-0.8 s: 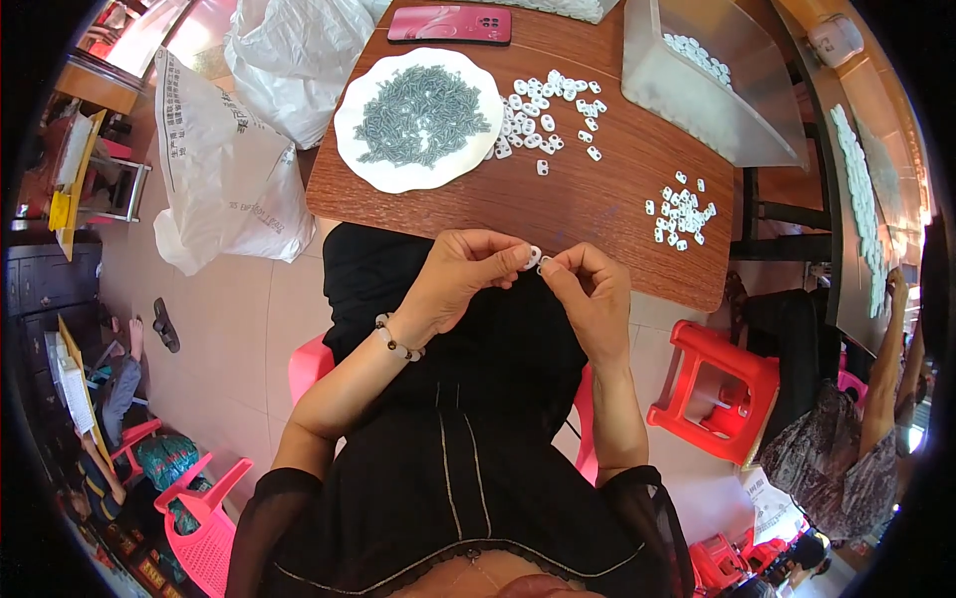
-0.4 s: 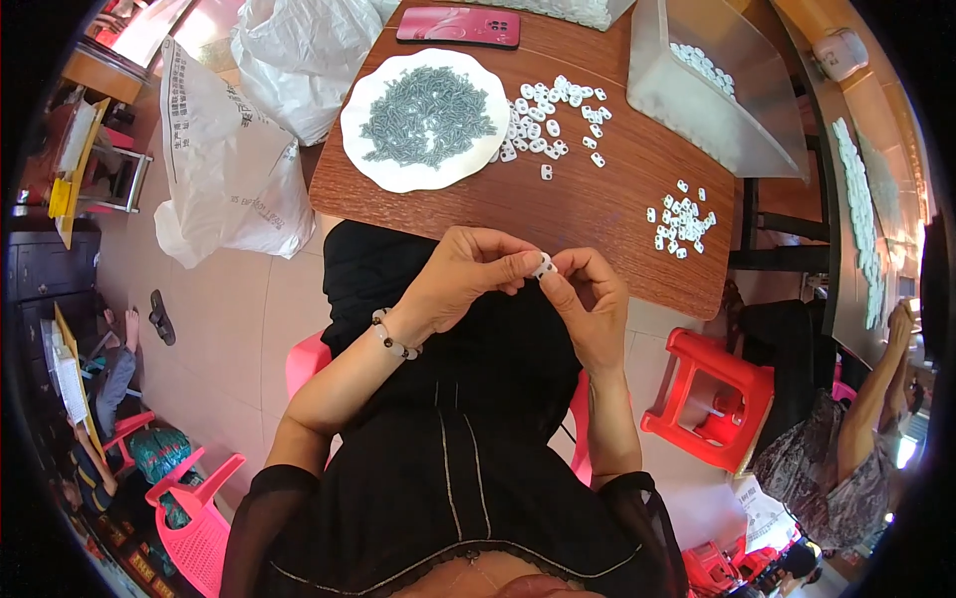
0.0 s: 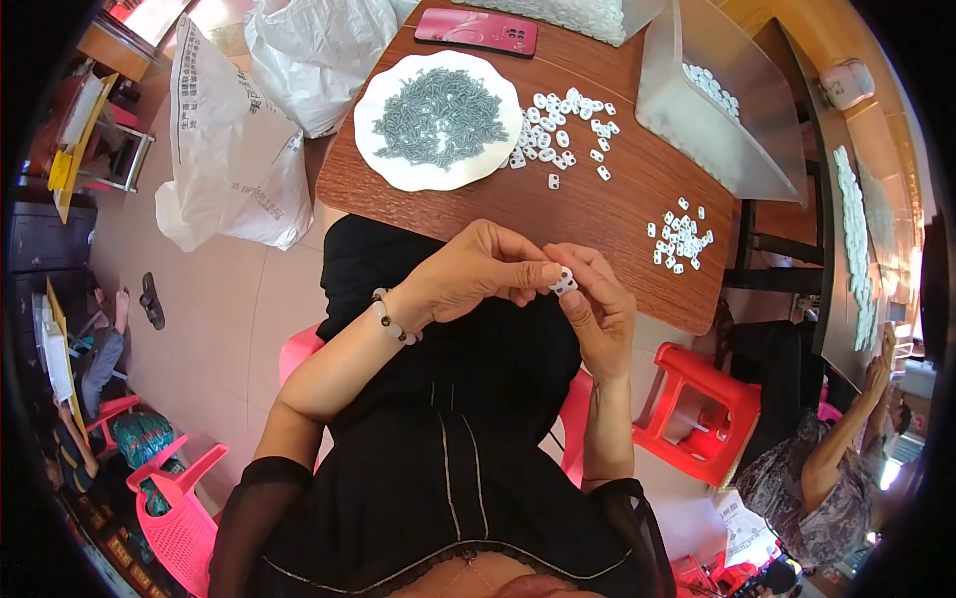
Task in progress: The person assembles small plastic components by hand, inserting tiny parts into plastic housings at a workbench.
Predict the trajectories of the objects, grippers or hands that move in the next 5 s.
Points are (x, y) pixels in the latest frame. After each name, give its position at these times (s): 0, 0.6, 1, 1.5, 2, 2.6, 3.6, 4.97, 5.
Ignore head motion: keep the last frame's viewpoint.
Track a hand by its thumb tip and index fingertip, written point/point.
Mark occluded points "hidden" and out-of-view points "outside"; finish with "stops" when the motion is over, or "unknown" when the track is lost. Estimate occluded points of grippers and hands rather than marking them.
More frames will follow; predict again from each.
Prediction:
small white plastic housing: (563, 281) (566, 284) (567, 289) (566, 296) (571, 305) (570, 320) (581, 262) (569, 271) (570, 271)
left hand: (552, 265)/(555, 275) (555, 270)/(557, 289) (561, 273)/(556, 294) (551, 283)/(559, 301) (557, 299)/(570, 303) (556, 315)/(566, 314) (572, 257)/(576, 274) (560, 268)/(564, 282) (560, 267)/(564, 282)
right hand: (558, 294)/(558, 250) (563, 296)/(559, 262) (558, 308)/(558, 256) (557, 316)/(553, 270) (561, 327)/(558, 281) (555, 343)/(553, 299) (592, 282)/(575, 236) (570, 284)/(564, 245) (570, 284)/(565, 245)

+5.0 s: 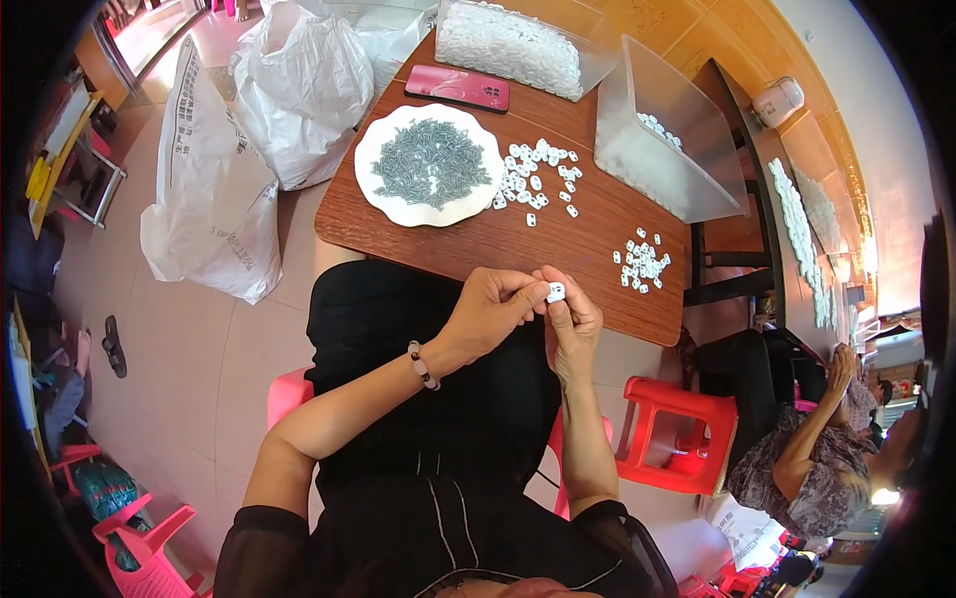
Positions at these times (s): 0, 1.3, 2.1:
small white plastic housing: (554, 293) (672, 218) hidden
right hand: (556, 303)/(546, 272) (677, 220)/(672, 200) (627, 180)/(628, 180)

